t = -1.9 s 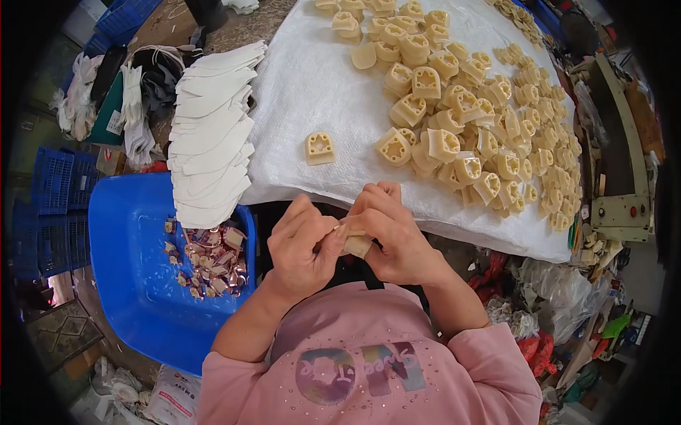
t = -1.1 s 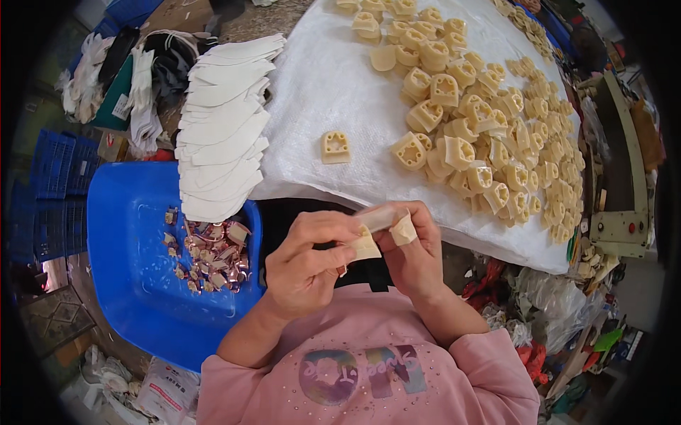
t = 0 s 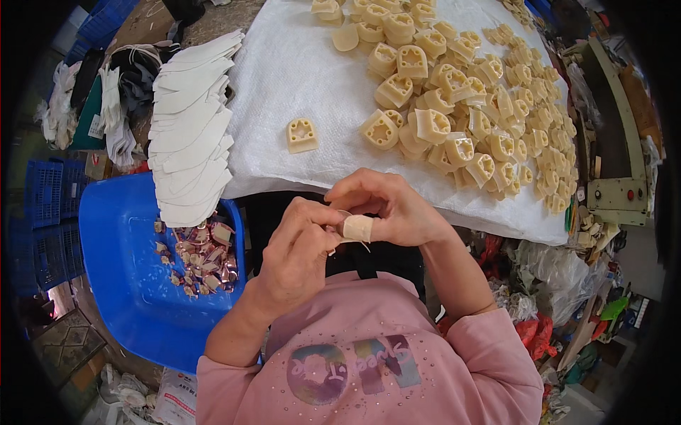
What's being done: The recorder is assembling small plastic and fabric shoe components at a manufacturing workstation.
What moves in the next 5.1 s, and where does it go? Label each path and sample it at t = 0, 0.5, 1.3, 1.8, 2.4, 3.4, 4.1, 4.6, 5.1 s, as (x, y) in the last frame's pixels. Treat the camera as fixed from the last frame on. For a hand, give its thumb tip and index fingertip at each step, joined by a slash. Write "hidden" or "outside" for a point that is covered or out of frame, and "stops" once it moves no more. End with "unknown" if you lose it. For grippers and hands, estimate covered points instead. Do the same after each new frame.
beige plastic heel block: (336, 231) (343, 212) (343, 210) (328, 221) (341, 227) (329, 203) (340, 217) (344, 211) (332, 206)
white and metallic pink cover strip: (334, 226) (331, 199) (332, 202) (324, 202) (335, 215) (327, 196) (340, 234) (354, 226) (343, 220)
left hand: (332, 233)/(330, 239) (333, 210)/(326, 199) (340, 225)/(337, 227) (324, 220)/(328, 176) (328, 230)/(330, 184) (340, 241)/(307, 156) (343, 228)/(340, 195) (360, 216)/(333, 198) (344, 206)/(319, 195)
right hand: (344, 226)/(328, 196) (345, 206)/(343, 190) (353, 217)/(341, 173) (330, 231)/(333, 191) (327, 218)/(322, 221) (325, 208)/(339, 191) (353, 199)/(355, 203) (358, 184)/(341, 183) (349, 192)/(334, 182)

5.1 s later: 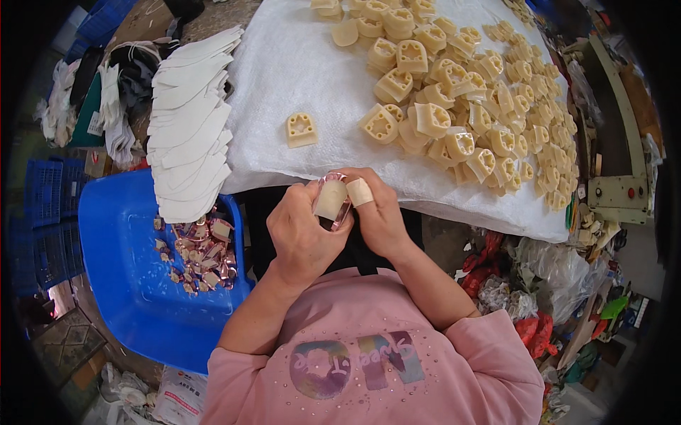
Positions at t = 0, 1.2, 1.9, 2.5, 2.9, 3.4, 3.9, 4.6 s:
beige plastic heel block: (301, 130) (301, 130) (301, 130) (298, 126) (307, 180) (323, 208) (322, 201) (323, 194)
white and metallic pink cover strip: hidden hidden (146, 132) (230, 179) (259, 188) (284, 196) (289, 195) (316, 187)
left hand: (343, 200)/(317, 190) (206, 192)/(193, 173) (232, 174)/(218, 145) (231, 182)/(238, 154) (249, 190)/(273, 168) (287, 207)/(316, 183) (289, 203)/(309, 175) (306, 209)/(308, 190)
right hand: (348, 187)/(333, 177) (240, 105)/(239, 98) (194, 108)/(195, 102) (328, 142)/(302, 117) (327, 185)/(315, 158) (332, 207)/(329, 193) (338, 202)/(331, 191) (345, 211)/(338, 207)

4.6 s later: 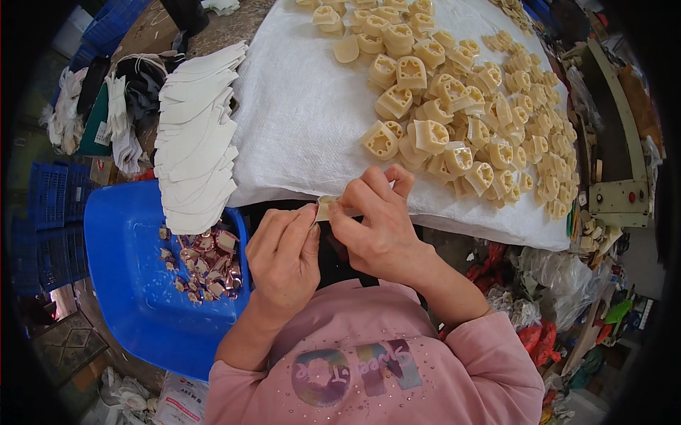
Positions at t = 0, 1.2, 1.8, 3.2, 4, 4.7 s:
beige plastic heel block: (326, 209) (291, 205) (337, 223) (343, 222) (337, 212) (339, 237)
white and metallic pink cover strip: (319, 203) (310, 184) (346, 215) (324, 210) (324, 207) (330, 217)
left hand: (309, 224)/(311, 206) (284, 220)/(281, 220) (328, 238)/(329, 237) (332, 220)/(323, 213) (333, 227)/(329, 229) (311, 233)/(328, 182)
right hand: (347, 225)/(340, 222) (334, 237)/(335, 213) (367, 213)/(348, 212) (347, 209)/(341, 198) (345, 226)/(331, 198) (343, 208)/(325, 208)

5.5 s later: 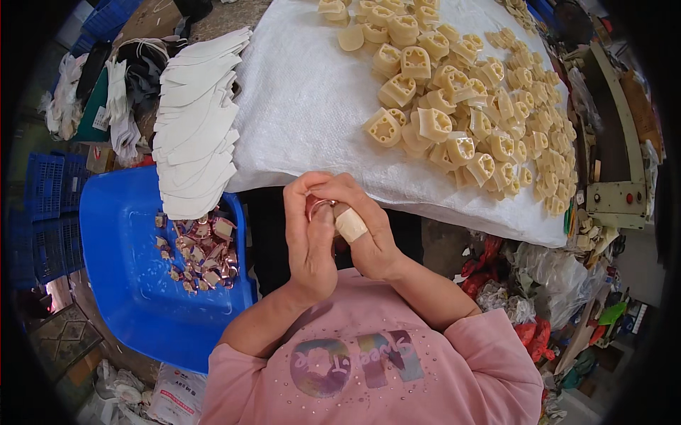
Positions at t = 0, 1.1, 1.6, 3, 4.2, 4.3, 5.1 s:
white and metallic pink cover strip: (320, 205) (329, 225) (349, 221) hidden hidden hidden hidden
white and metallic pink cover strip: hidden hidden hidden hidden (226, 161) (224, 161) (278, 167)
left hand: (319, 205)/(312, 166) (335, 220)/(331, 183) (359, 207)/(333, 185) (193, 234)/(170, 221) (238, 168)/(209, 122) (238, 167)/(208, 122) (274, 168)/(298, 152)
right hand: (337, 216)/(315, 186) (342, 188)/(343, 191) (351, 181)/(333, 180) (275, 127)/(267, 108) (255, 163)/(254, 159) (254, 165)/(252, 162) (330, 181)/(333, 177)

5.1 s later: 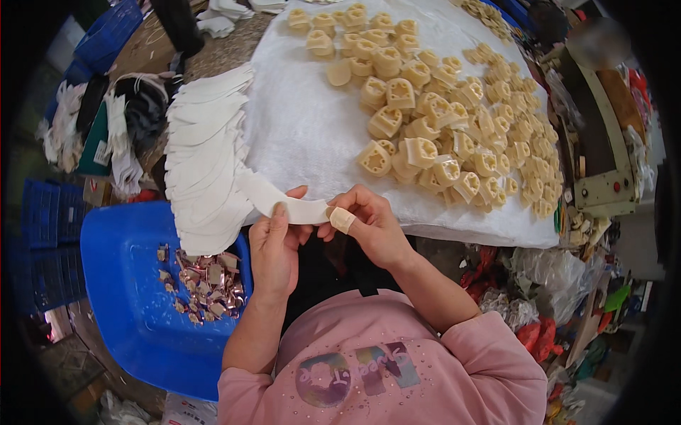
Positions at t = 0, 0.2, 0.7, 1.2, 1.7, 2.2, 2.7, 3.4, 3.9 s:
beige plastic heel block: (375, 158) (375, 158) (369, 156) (342, 167) (339, 189) (353, 189) (336, 236) (332, 222) (330, 221)
white and metallic pink cover strip: (283, 205) (282, 201) (289, 205) (272, 203) (271, 205) (273, 212) (298, 222) (307, 221) (323, 216)
left hand: (279, 206)/(300, 189) (275, 202)/(289, 185) (293, 209)/(299, 186) (261, 204)/(280, 184) (267, 210)/(278, 190) (259, 214)/(281, 197) (303, 228)/(325, 206) (291, 228)/(300, 211) (321, 231)/(325, 211)
right hand: (332, 216)/(334, 211) (368, 191)/(364, 171) (372, 178)/(370, 170) (342, 185)/(343, 170) (358, 202)/(343, 177) (362, 201)/(356, 179) (342, 234)/(347, 223) (350, 225)/(344, 219) (350, 234)/(346, 233)

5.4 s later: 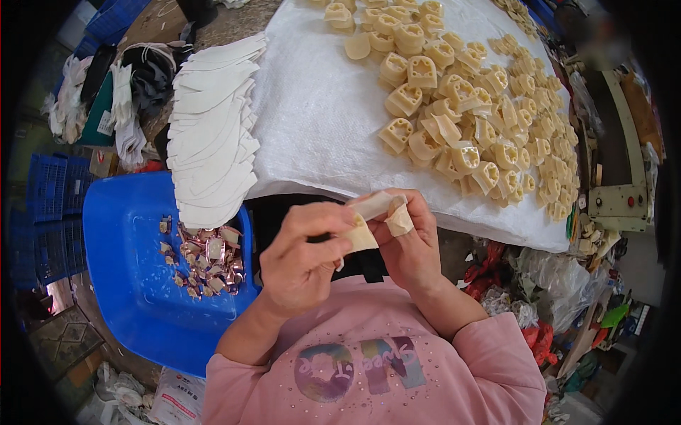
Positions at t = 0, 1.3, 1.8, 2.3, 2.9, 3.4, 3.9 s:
beige plastic heel block: (359, 233) (356, 221) (366, 212) (370, 222) (358, 228) (366, 237) (348, 219)
white and metallic pink cover strip: (371, 205) (354, 214) (352, 203) (359, 213) (344, 243) (351, 227) (338, 203)
left hand: (341, 241)/(339, 238) (349, 227)/(347, 226) (353, 215)/(347, 207) (361, 218)/(352, 215) (349, 217)/(362, 177) (336, 225)/(337, 164) (330, 206)/(330, 173)
right hand: (394, 209)/(375, 200) (354, 209)/(345, 180) (361, 208)/(365, 195) (368, 234)/(374, 215) (360, 246)/(364, 200) (354, 198)/(346, 208) (360, 226)/(336, 199)

